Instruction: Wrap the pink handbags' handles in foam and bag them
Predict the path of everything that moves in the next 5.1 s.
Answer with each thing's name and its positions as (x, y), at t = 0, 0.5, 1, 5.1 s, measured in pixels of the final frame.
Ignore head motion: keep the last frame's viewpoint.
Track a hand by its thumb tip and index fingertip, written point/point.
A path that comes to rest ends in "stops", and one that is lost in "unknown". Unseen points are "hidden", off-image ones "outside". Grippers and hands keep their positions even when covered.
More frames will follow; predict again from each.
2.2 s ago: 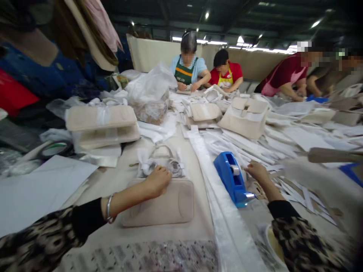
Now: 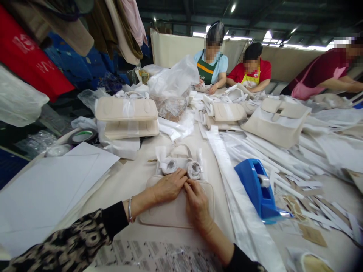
pale pink handbag: (177, 198) (178, 202) (185, 199) (177, 197)
white foam strip: (187, 180) hidden hidden (156, 143)
left hand: (183, 187)/(188, 186) (184, 154)/(186, 153) (183, 152)/(185, 153) (153, 146)/(152, 138)
right hand: (189, 193)/(181, 182) (189, 195)/(178, 187) (214, 154)/(210, 157) unknown

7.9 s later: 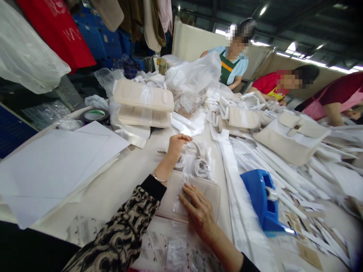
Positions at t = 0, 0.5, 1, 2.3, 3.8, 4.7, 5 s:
white foam strip: (185, 175) (181, 203) hidden (184, 203) (189, 181) (191, 188) (189, 189)
left hand: (183, 141)/(190, 140) (185, 184)/(194, 179) (179, 193)/(194, 194) (182, 208)/(193, 198) (182, 207)/(192, 196) (182, 204)/(193, 195) (180, 201)/(192, 194)
right hand: (191, 206)/(179, 198) (188, 207)/(178, 200) (185, 215)/(180, 206) (184, 255)/(175, 256) (244, 187)/(239, 184) (316, 241)/(312, 240) (304, 253)/(299, 256)

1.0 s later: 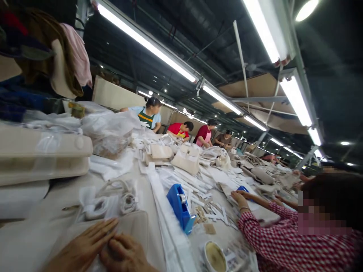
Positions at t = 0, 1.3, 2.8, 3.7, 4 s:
white foam strip: hidden (104, 258) (112, 225) (114, 233) (111, 235)
left hand: (98, 251)/(117, 237) (101, 266)/(116, 242) (102, 265)/(115, 239) (101, 263)/(116, 238) (99, 260)/(115, 237)
right hand: (106, 271)/(98, 264) outside (158, 201)/(156, 201) (197, 214)/(199, 216) (199, 228)/(199, 234)

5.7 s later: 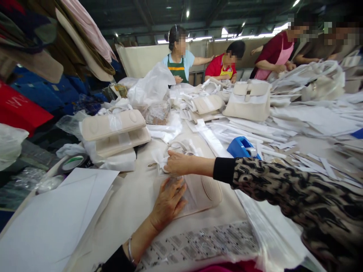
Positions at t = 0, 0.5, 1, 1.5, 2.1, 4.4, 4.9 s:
pale pink handbag: (188, 190) (188, 190) (188, 190) (188, 190) (184, 192) (220, 182) (263, 213)
white foam strip: (188, 195) (188, 192) (189, 193) (186, 191) (184, 189) hidden hidden
left hand: (185, 200)/(188, 187) (185, 200)/(188, 187) (185, 200)/(189, 188) (184, 201)/(190, 185) (166, 185)/(155, 173) (180, 149)/(179, 146) (197, 150)/(194, 145)
right hand: (173, 170)/(171, 170) (176, 163)/(174, 156) (179, 170)/(179, 160) (188, 172)/(186, 157) (195, 168)/(204, 155) (268, 158)/(271, 159) (286, 143)/(285, 144)

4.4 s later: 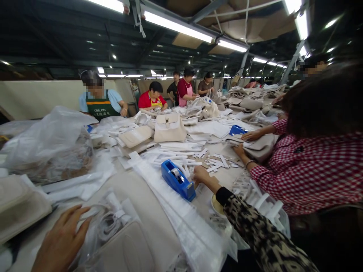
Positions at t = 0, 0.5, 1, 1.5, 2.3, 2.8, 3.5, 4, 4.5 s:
pale pink handbag: (119, 248) outside stops
brown hang tag with string: hidden hidden (198, 160) (198, 163) (198, 170) (187, 170) (169, 191) (166, 211) (166, 210)
left hand: (86, 216)/(89, 210) (101, 211)/(104, 203) (127, 201)/(129, 194) (137, 199)/(140, 191) (192, 195)/(200, 189) (190, 161)/(187, 155) (166, 161)/(167, 164) (177, 174)/(175, 177) (176, 174)/(174, 177)
right hand: (191, 173)/(194, 173) (194, 158)/(196, 158) (196, 159)/(197, 160) (194, 153)/(193, 148) (197, 148)/(199, 151) (192, 143)/(190, 142) (176, 175)/(172, 167) (216, 217)/(213, 187) (185, 189)/(180, 171)

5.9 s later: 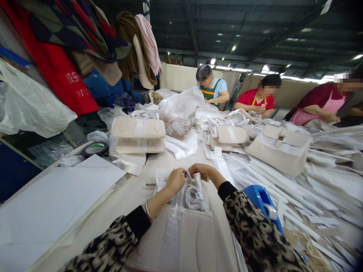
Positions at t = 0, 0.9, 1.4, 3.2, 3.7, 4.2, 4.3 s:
pale pink handbag: (179, 236) (188, 214) (184, 240) (175, 232) (173, 227) (186, 237) (185, 238)
white foam strip: (172, 234) (172, 234) (172, 234) (172, 234) (172, 234) (224, 233) (223, 227)
left hand: (183, 177)/(188, 176) (186, 176)/(187, 175) (185, 177)/(184, 170) (182, 178)/(189, 180) (187, 181)/(188, 181) (204, 184)/(211, 184) (218, 198)/(227, 200)
right hand: (191, 176)/(190, 175) (192, 162)/(193, 168) (196, 169)/(196, 167) (204, 167)/(204, 168) (215, 205)/(213, 203) unknown

